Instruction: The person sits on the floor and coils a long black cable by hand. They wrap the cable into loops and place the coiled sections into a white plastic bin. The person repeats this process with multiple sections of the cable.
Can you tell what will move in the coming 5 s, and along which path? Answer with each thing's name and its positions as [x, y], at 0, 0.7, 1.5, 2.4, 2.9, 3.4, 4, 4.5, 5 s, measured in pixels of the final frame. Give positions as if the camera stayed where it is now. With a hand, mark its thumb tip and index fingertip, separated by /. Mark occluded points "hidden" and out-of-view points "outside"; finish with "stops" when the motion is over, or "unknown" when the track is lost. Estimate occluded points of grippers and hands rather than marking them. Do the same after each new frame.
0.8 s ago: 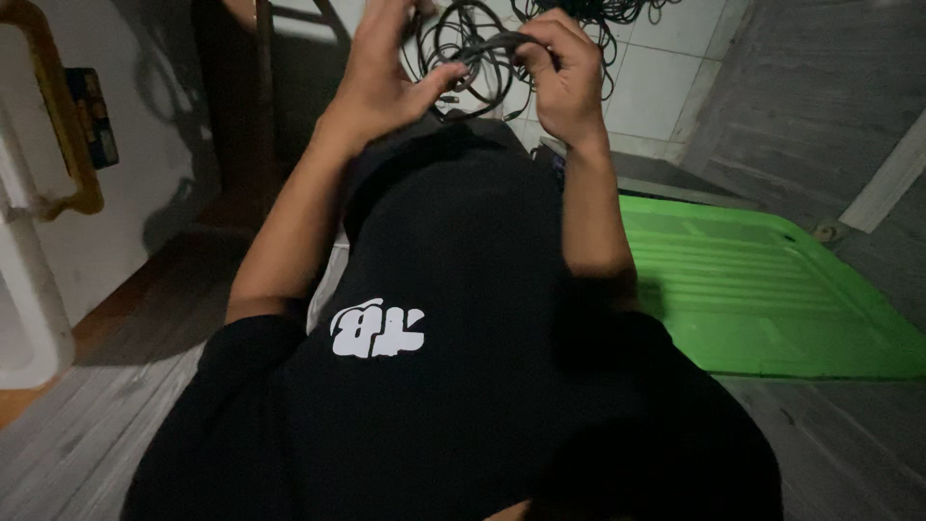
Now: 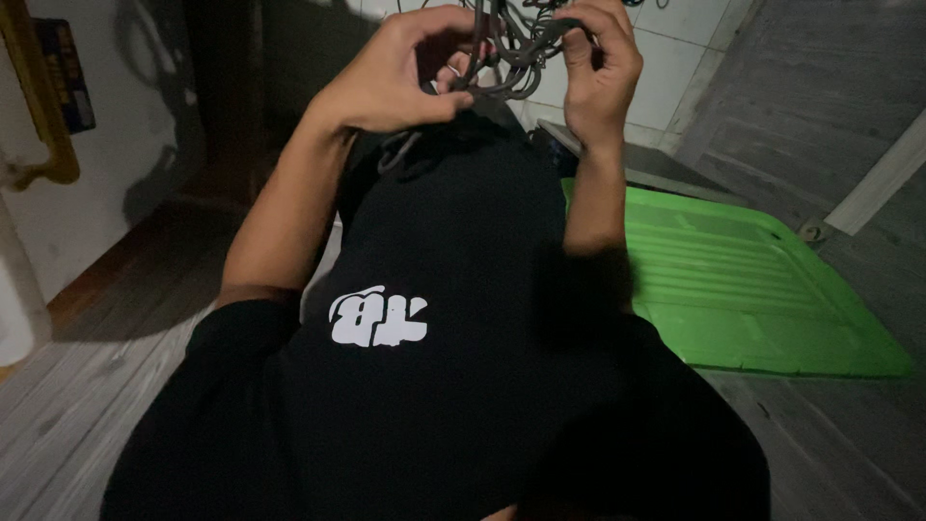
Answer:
long black cable: [509, 52] [481, 87] [570, 69] [481, 14] outside [516, 29] [428, 8] outside outside
left hand: [468, 101]/[489, 48] [466, 74]/[452, 55] [293, 4]/[286, 2] outside outside outside outside outside outside
right hand: [567, 31]/[561, 14] [497, 118]/[516, 115] [760, 61]/[734, 83] [650, 37]/[624, 9] [555, 21]/[549, 61] [789, 87]/[831, 85] outside [476, 24]/[486, 42] [850, 96]/[863, 106]

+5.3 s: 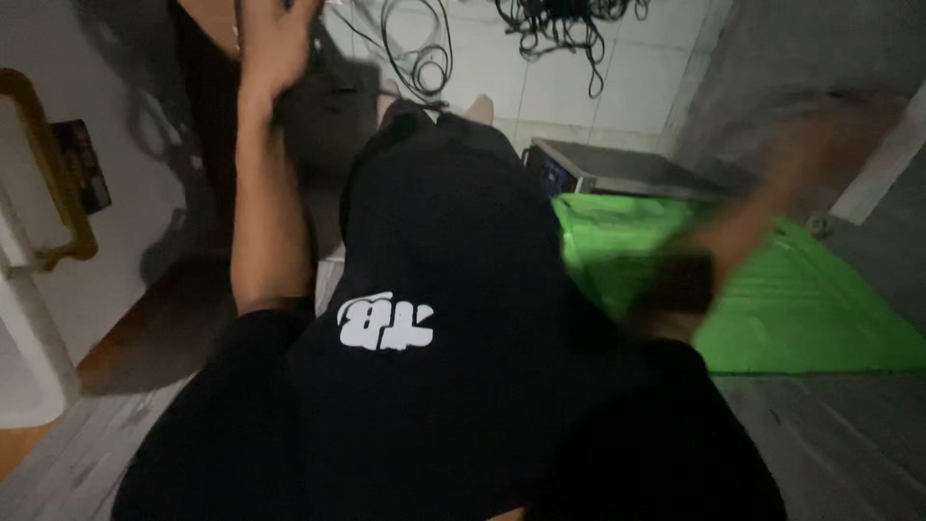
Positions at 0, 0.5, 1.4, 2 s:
long black cable: [347, 29] [439, 34] [459, 45] [420, 55]
left hand: outside [383, 17]/[363, 3] [439, 51]/[415, 80] [374, 61]/[380, 95]
right hand: [735, 93]/[774, 82] [505, 70]/[507, 80] [457, 42]/outside [502, 55]/[428, 62]

